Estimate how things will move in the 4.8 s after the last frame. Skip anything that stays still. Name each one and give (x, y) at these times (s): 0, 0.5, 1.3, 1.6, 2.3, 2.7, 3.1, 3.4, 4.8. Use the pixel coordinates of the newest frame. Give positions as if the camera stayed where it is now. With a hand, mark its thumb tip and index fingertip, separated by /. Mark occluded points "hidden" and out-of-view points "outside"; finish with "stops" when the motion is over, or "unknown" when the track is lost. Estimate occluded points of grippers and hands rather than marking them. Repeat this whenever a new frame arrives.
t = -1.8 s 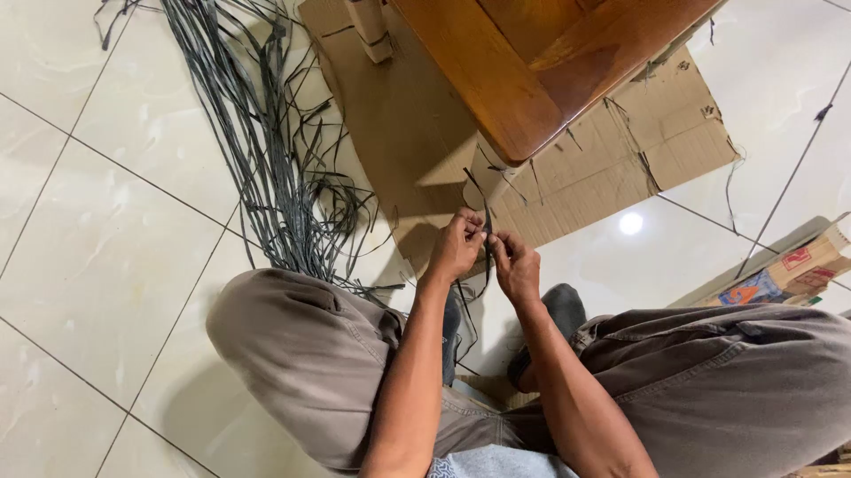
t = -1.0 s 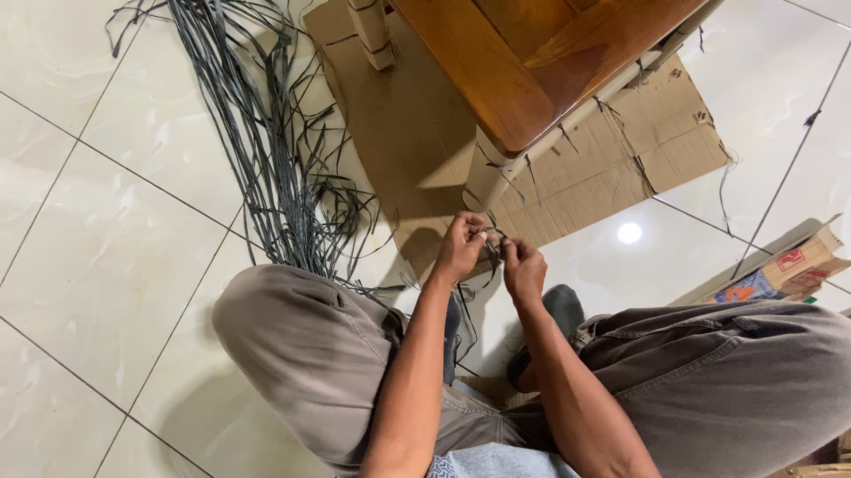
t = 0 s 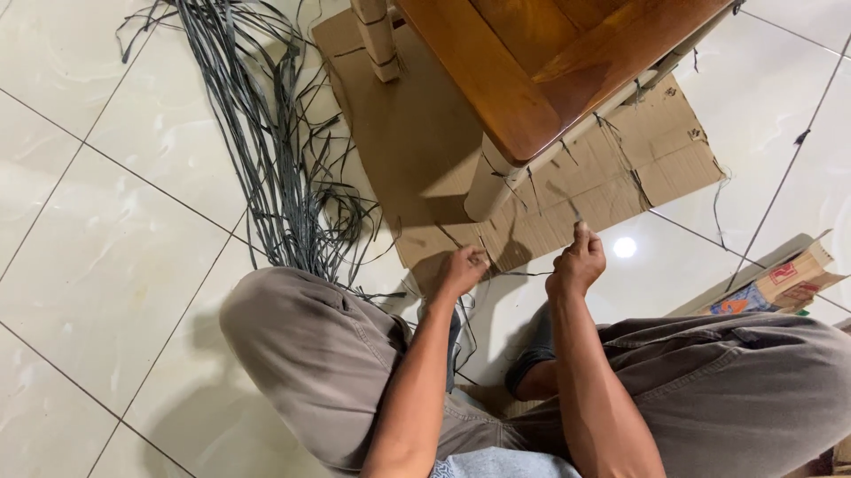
black plastic tie strip: (529, 274) (515, 168) (492, 186) (490, 210) (485, 218) (485, 225) (485, 221) stops
left hand: (483, 267)/(484, 253) (463, 148)/(455, 150) (451, 170)/(447, 177) (453, 198)/(448, 203) (487, 215)/(484, 217) (490, 224)/(484, 227) (485, 236)/(490, 234) (483, 248)/(496, 235) (479, 216)/(479, 219)
right hand: (586, 223)/(581, 230) (533, 154)/(532, 155) (526, 194)/(526, 203) (518, 218)/(513, 217) (494, 243)/(490, 226) (480, 253)/(478, 243) (489, 222)/(490, 214) (490, 219)/(490, 214) (496, 230)/(490, 222)

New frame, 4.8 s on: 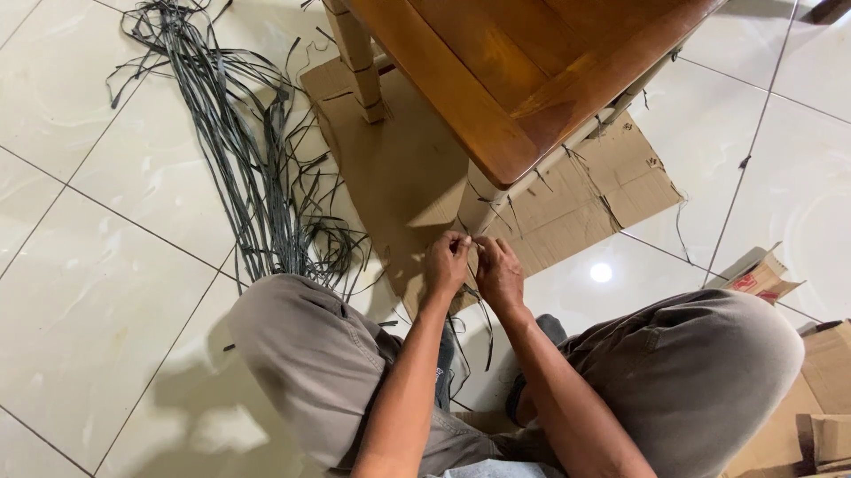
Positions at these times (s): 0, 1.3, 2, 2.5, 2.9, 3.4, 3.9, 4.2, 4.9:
left hand: (464, 240)/(464, 243) (470, 243)/(468, 242) (469, 246)/(464, 251) (466, 248)/(466, 253) (462, 244)/(463, 249) (462, 257)/(467, 257) (462, 260)/(465, 263) (447, 249)/(449, 248) (442, 231)/(442, 230)

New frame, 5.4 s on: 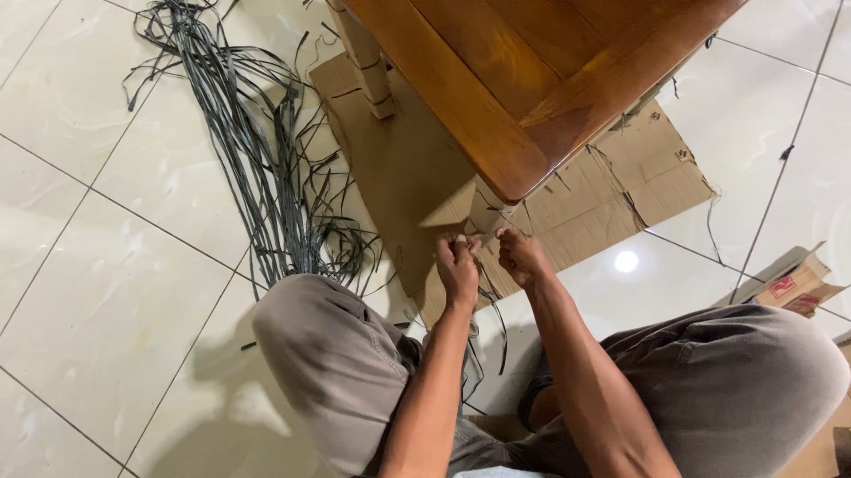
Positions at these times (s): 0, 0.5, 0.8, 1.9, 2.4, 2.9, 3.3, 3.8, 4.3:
left hand: (461, 236)/(466, 240) (459, 236)/(466, 238) (461, 239)/(466, 242) (479, 250)/(483, 250) (490, 247)/(490, 250) (482, 245)/(484, 244) stops
right hand: (500, 233)/(498, 236) (503, 234)/(498, 232) (505, 242)/(498, 236) (492, 257)/(485, 241) (486, 252)/(483, 247) (492, 246)/(488, 248) (489, 251)/(488, 255) (490, 244)/(497, 241) (493, 241)/(496, 238)

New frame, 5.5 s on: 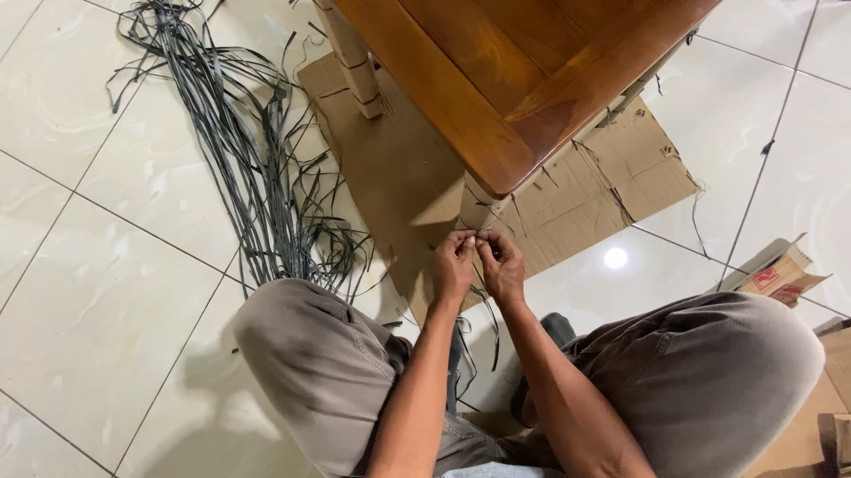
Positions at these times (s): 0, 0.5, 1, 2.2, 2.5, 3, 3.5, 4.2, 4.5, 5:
black plastic tie strip: (492, 315) (492, 315) (492, 315) (492, 315) (492, 315) (492, 315) (492, 315) (490, 302) (489, 298) (473, 295)
left hand: (470, 242)/(474, 237) (471, 238)/(473, 236) (467, 241)/(465, 246) (480, 241)/(480, 242) (481, 238)/(481, 238) (484, 239)/(483, 239) (482, 237)/(479, 239) (469, 249)/(468, 249) (450, 269)/(448, 270) (470, 278)/(467, 283)
right hand: (480, 243)/(480, 237) (479, 245)/(479, 238) (484, 249)/(485, 245) (487, 256)/(487, 258) (485, 257)/(485, 261) (483, 256)/(484, 264) (477, 258)/(476, 262) (482, 300)/(486, 295) (483, 309)/(482, 304) (478, 297)/(474, 292)

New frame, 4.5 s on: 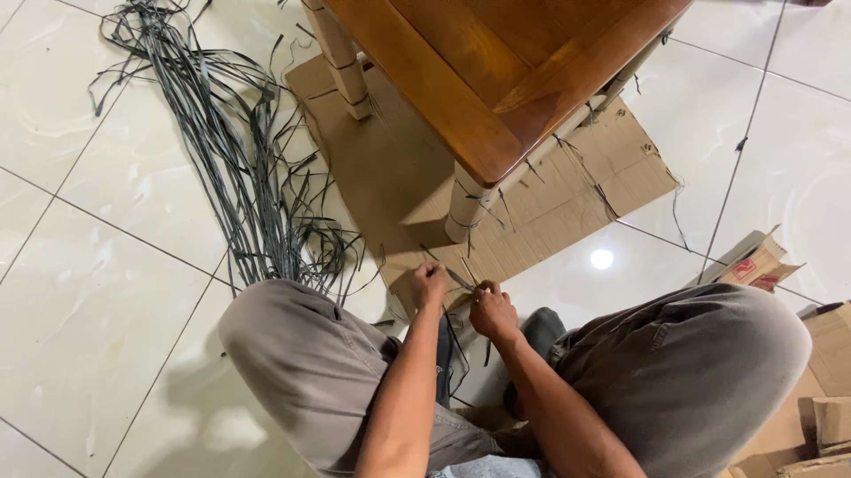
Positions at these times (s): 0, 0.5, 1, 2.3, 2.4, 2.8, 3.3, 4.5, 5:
black plastic tie strip: (479, 287) (464, 284) (466, 287) (483, 272) (493, 254) (491, 196) (474, 193) (494, 244) (494, 251)
left hand: (441, 267)/(439, 268) (460, 275)/(458, 281) (458, 281)/(457, 283) (446, 232)/(452, 237) (448, 220)/(448, 221) (458, 179)/(454, 184) (432, 177)/(433, 180) (468, 223)/(464, 228) (477, 221)/(477, 225)
right hand: (474, 304)/(472, 300) (469, 292)/(465, 287) (472, 306)/(470, 291) (504, 254)/(502, 257) (536, 246)/(531, 259) (503, 180)/(509, 191) (502, 190)/(507, 198) (510, 218)/(503, 223) (491, 234)/(489, 234)

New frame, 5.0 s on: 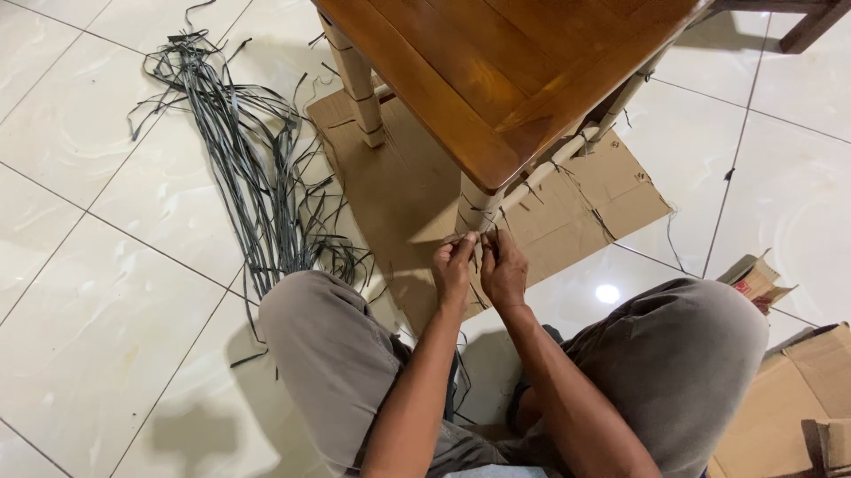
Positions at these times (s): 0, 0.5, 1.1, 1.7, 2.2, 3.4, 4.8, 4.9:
left hand: (474, 232)/(474, 236) (478, 233)/(475, 240) (467, 233)/(463, 235) (456, 234)/(455, 236) (475, 237)/(473, 240) (461, 244)/(461, 238) (453, 228)/(467, 234) (459, 228)/(469, 233)
right hand: (485, 243)/(484, 243) (478, 254)/(474, 249) (477, 250)/(471, 253) (493, 244)/(488, 240) (474, 255)/(469, 254) (470, 228)/(471, 232) (476, 242)/(478, 242) (477, 241)/(480, 241)

